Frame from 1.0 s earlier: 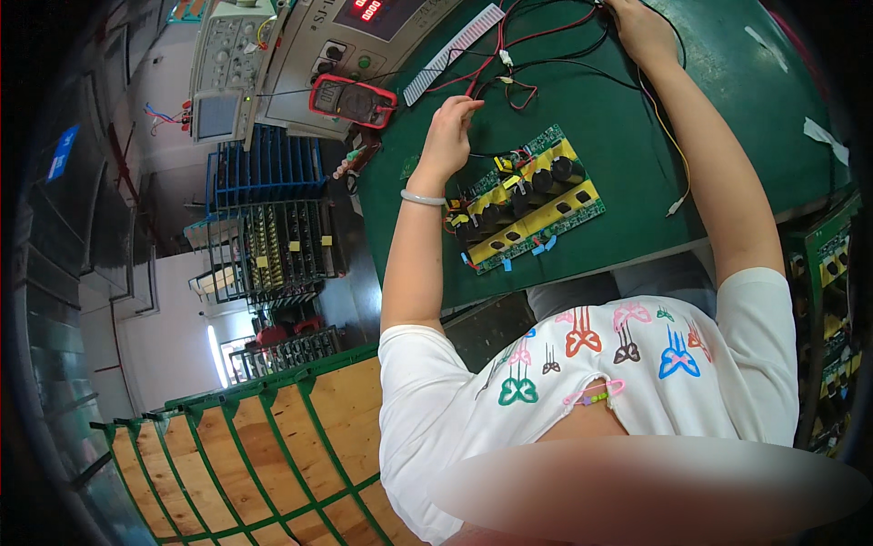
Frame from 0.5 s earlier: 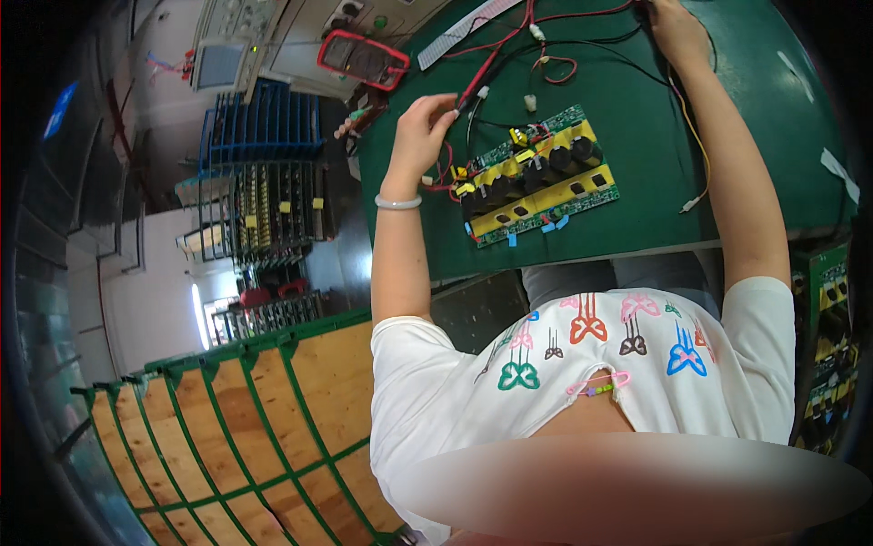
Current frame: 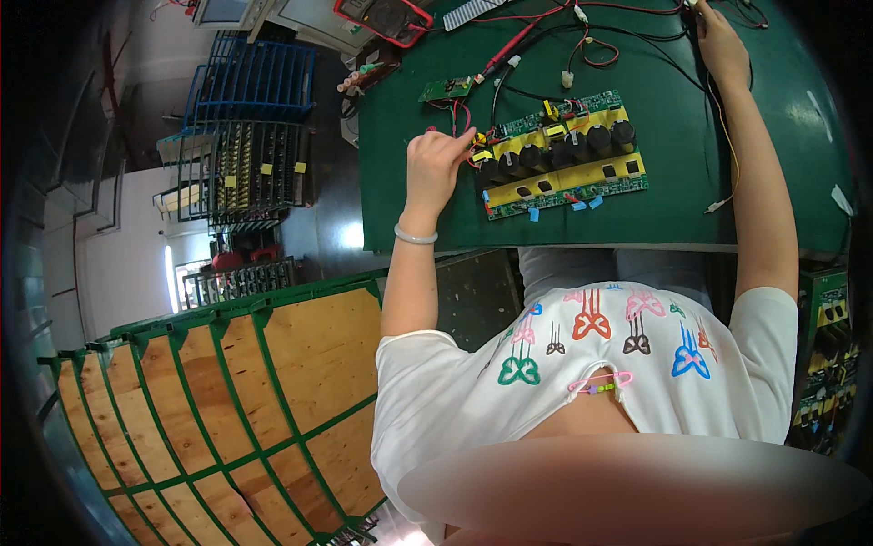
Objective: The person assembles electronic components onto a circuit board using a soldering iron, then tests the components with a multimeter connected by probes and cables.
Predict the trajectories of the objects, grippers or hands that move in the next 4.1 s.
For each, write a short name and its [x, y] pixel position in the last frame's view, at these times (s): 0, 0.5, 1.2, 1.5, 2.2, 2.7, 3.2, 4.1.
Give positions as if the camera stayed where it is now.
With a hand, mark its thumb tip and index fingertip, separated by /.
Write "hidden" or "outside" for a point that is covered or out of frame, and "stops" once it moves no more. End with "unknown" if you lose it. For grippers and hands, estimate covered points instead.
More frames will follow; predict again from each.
green and yellow circuit board: [559, 157] [559, 157] [561, 160] [592, 168] hidden outside [756, 535] hidden
black test probe with yellow lead: [694, 14] [698, 9] [709, 27] stops
left hand: [466, 154]/[472, 134] [461, 139]/[478, 127] [445, 165]/[440, 148] [437, 159]/[433, 142] [432, 152]/[429, 136] [425, 153]/[420, 137] [427, 151]/[422, 136] [417, 182]/[410, 166]
right hand: [698, 15]/[694, 12] [692, 9]/outside [591, 166]/[577, 136] [631, 199]/[623, 171] unknown

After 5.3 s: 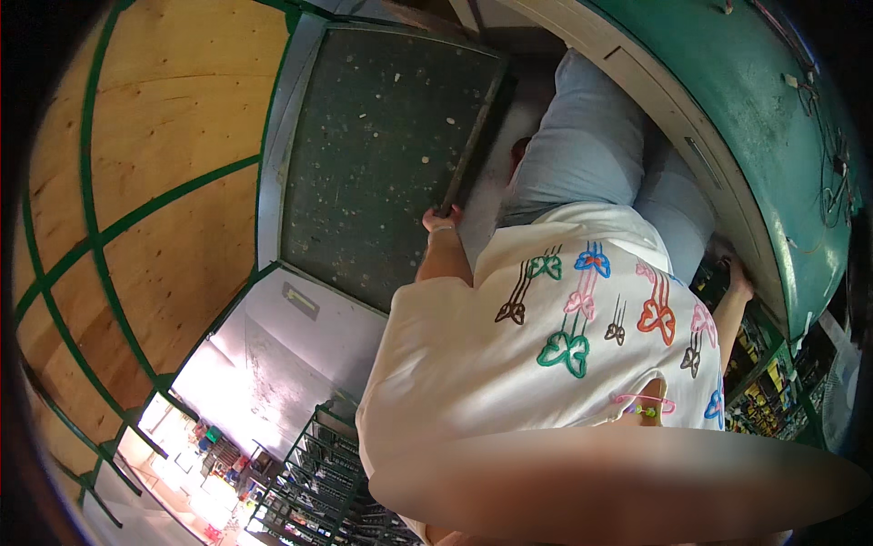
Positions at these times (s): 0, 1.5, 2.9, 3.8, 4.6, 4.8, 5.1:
green and yellow circuit board: hidden [454, 76] [454, 76] [465, 88] outside [707, 41] [747, 158]
left hand: [426, 209]/[433, 205] [149, 252]/[153, 219] [463, 97]/[449, 90] [484, 97]/[443, 89] [532, 67]/outside [653, 99]/[716, 73] [708, 126]/[750, 158]
right hand: [760, 271]/[757, 250] [757, 262]/[754, 241] [759, 296]/[755, 277] [756, 305]/[751, 285] [736, 275]/[736, 258] [730, 272]/[728, 258] [704, 275]/[699, 259]

